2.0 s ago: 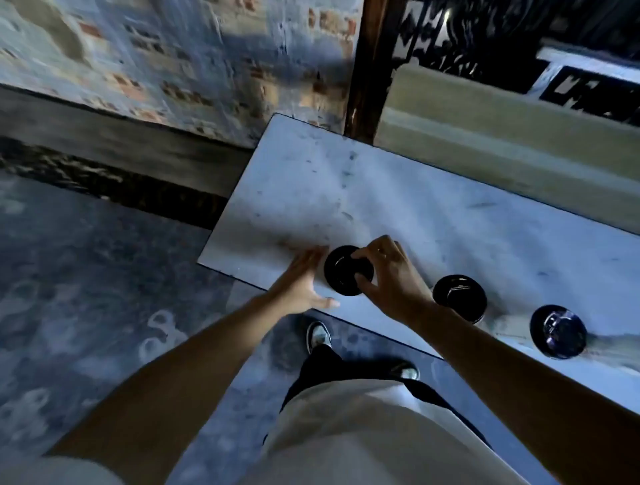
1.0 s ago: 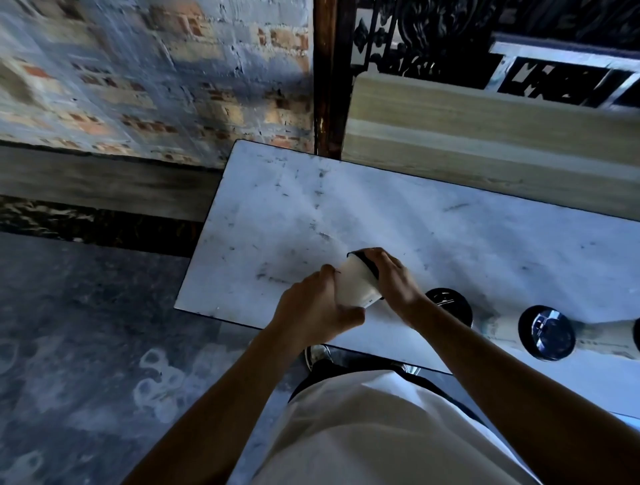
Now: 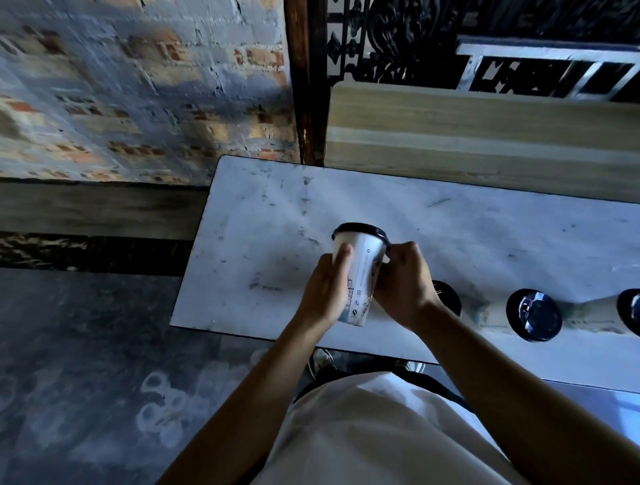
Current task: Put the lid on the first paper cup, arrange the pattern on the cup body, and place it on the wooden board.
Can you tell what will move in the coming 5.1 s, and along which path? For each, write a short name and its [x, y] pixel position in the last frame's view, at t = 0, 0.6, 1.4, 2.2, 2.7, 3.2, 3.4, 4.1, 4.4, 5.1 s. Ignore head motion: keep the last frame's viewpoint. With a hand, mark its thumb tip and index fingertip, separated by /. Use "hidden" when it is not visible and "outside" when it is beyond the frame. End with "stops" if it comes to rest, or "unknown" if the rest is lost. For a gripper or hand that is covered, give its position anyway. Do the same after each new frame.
white paper cup with black lid: [357, 273] [361, 287] [364, 271] [359, 260] [362, 260] [357, 254] [355, 258] [358, 257] [359, 253] [362, 244]
left hand: [349, 241]/[350, 274] [342, 254]/[348, 294] [343, 267]/[343, 261] [321, 270]/[333, 257] [331, 269]/[335, 258] [336, 261]/[330, 251] [324, 267]/[331, 254] [327, 268]/[333, 251] [332, 259]/[333, 249] [339, 253]/[334, 239]
right hand: [386, 253]/[358, 249] [383, 268]/[368, 251] [386, 264]/[383, 235] [385, 261]/[371, 249] [376, 263]/[379, 244] [386, 256]/[372, 241] [381, 263]/[370, 239] [382, 268]/[375, 243] [379, 266]/[371, 239] [380, 263]/[370, 238]

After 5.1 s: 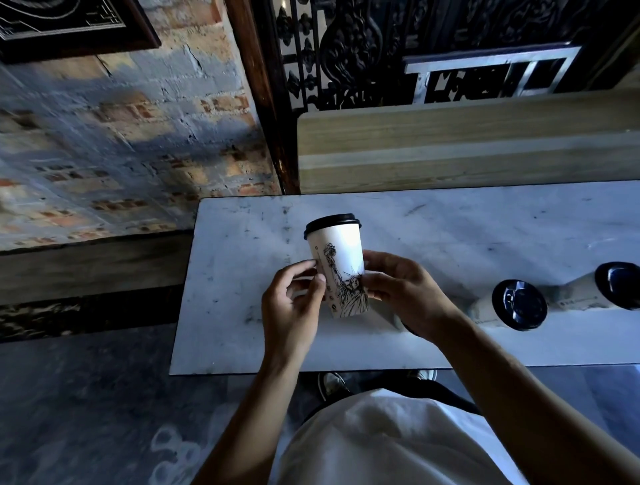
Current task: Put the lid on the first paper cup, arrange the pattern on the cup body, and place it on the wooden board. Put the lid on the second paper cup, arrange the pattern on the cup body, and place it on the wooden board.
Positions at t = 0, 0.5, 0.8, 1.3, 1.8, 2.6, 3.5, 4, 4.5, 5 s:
white paper cup with black lid: [339, 265] [339, 189] [322, 141] [314, 141] stops
white paper cup with black lid: [431, 305] [431, 305] [431, 305] [431, 305] [431, 305] [424, 312] [496, 306] [465, 290] [462, 289] [459, 289]
left hand: [320, 277]/[314, 264] [326, 211]/[321, 198] [310, 163]/[307, 150] [306, 169]/[302, 154] [310, 199]/[314, 187] [429, 339]/[416, 305] [528, 332]/[475, 308] [502, 305]/[448, 294] [504, 303]/[458, 278] [453, 263]/[448, 275]
right hand: [361, 279]/[347, 258] [350, 217]/[352, 191] [325, 163]/[332, 142] [325, 165]/[326, 146] [361, 180]/[363, 167] [433, 323]/[435, 291] [506, 272]/[482, 279] [479, 241]/[448, 259] [477, 257]/[460, 230] [497, 259]/[471, 269]

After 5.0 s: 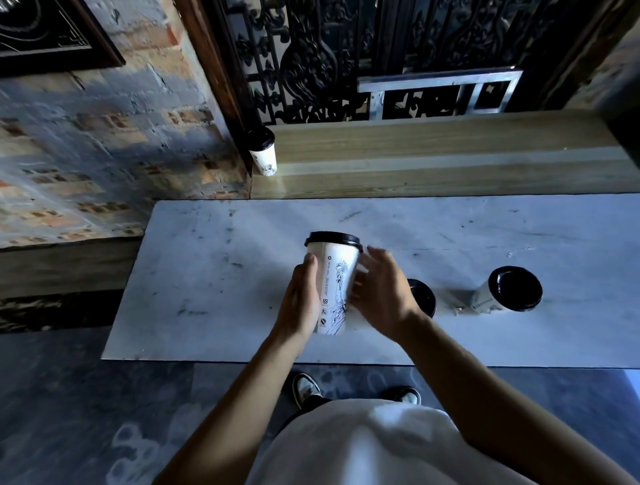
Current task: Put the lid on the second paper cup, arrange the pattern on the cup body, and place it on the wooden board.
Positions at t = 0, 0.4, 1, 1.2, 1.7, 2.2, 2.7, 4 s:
white paper cup with black lid: [332, 281] [336, 282] [341, 272] [335, 270] [337, 270] [336, 263] [330, 262] [331, 262]
left hand: [311, 254]/[328, 269] [315, 256]/[327, 273] [321, 269]/[320, 256] [311, 268]/[318, 259] [319, 273]/[314, 262] [319, 271]/[310, 262] [313, 267]/[307, 261] [314, 275]/[308, 261]
right hand: [364, 255]/[342, 263] [354, 277]/[337, 286] [350, 269]/[339, 269] [362, 266]/[346, 259] [352, 268]/[344, 262] [350, 268]/[344, 258] [352, 269]/[347, 253] [351, 275]/[352, 246]

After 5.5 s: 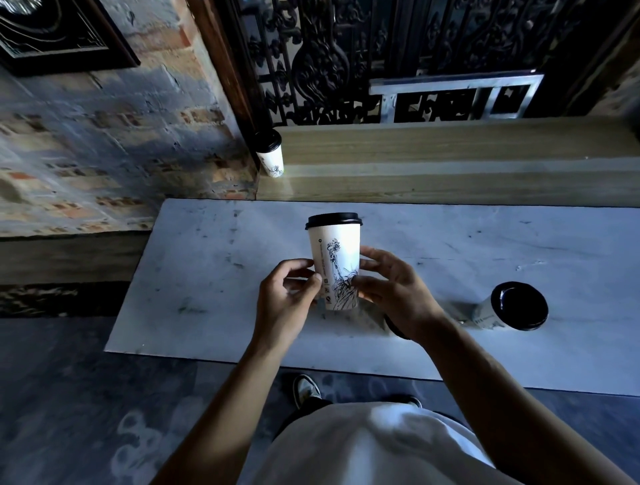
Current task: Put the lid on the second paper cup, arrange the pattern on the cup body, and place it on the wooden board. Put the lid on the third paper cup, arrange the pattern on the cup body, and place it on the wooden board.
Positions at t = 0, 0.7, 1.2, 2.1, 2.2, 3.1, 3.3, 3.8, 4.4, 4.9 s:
white paper cup with black lid: [336, 261] [333, 209] [316, 143] [327, 149] stops
white paper cup with black lid: [397, 321] [397, 321] hidden hidden hidden [417, 306] [423, 311] [445, 304] [446, 290] [476, 270]
left hand: [317, 277]/[312, 265] [323, 225]/[316, 216] [307, 168]/[306, 154] [317, 179]/[316, 165] [314, 180]/[311, 168] [393, 347]/[372, 307] [408, 343]/[390, 310] [428, 341]/[411, 299] [423, 318]/[409, 275] [435, 256]/[434, 271]
right hand: [354, 283]/[351, 255] [340, 232]/[345, 204] [332, 167]/[330, 147] [336, 173]/[341, 156] [340, 177]/[347, 158] [424, 322]/[415, 303] [434, 331]/[423, 303] [450, 276]/[428, 289] [455, 257]/[424, 261] [470, 271]/[440, 272]

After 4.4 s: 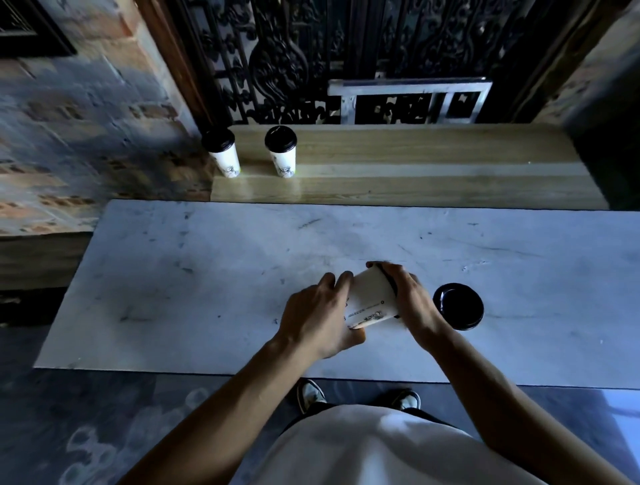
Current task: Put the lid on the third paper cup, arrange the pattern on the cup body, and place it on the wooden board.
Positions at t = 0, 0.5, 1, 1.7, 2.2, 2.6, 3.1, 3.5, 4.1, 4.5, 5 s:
white paper cup with black lid: [368, 298] [387, 279] [410, 274] [425, 275] [414, 263] [425, 261] [434, 265] [435, 266] [436, 260] [420, 255] [414, 249]
left hand: [361, 323]/[348, 280] [367, 261]/[372, 276] [380, 261]/[386, 285] [395, 282]/[385, 265] [376, 271]/[378, 263] [382, 273]/[379, 264] [382, 276]/[390, 264] [383, 281]/[390, 266] [396, 274]/[382, 260] [367, 275]/[373, 259] [376, 270]/[370, 256]
right hand: [391, 262]/[364, 265] [405, 275]/[376, 276] [414, 274]/[378, 278] [414, 270]/[392, 276] [417, 273]/[396, 265] [422, 270]/[401, 261] [430, 275]/[411, 255] [426, 280]/[410, 262] [424, 281]/[409, 262] [413, 276]/[406, 252] [411, 273]/[406, 247]

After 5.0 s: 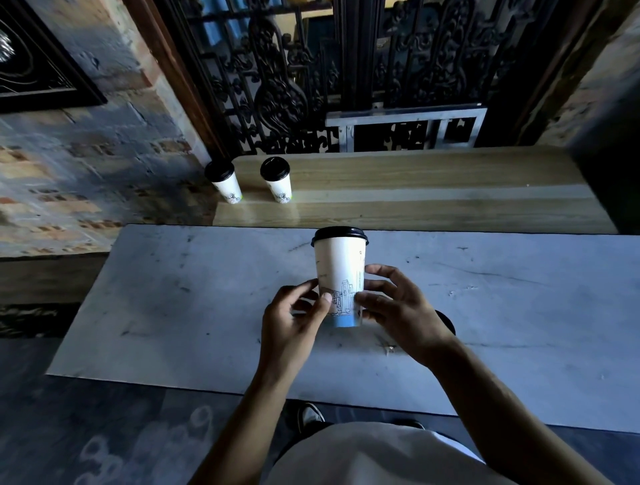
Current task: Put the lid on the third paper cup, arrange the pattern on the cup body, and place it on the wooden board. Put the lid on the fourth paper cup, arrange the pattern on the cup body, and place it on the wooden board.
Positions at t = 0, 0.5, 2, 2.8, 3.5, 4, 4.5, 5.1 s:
white paper cup with black lid: [341, 276] [340, 273] [346, 187] [333, 173] stops
white paper cup with black lid: [441, 325] [441, 325] [441, 325] [441, 325] [441, 325] [432, 332] [442, 357] [450, 347]
left hand: [326, 295]/[321, 281] [326, 291]/[320, 280] [332, 220]/[332, 203] [325, 204]/[325, 189] [348, 273]/[357, 261] [432, 355]/[430, 326] [440, 389]/[422, 324] [429, 371]/[421, 323]
right hand: [360, 298]/[363, 273] [363, 298]/[360, 266] [352, 215]/[356, 195] [343, 198]/[344, 182] [422, 242]/[418, 235] [462, 354]/[446, 325] [465, 320]/[451, 330] [458, 307]/[437, 320]

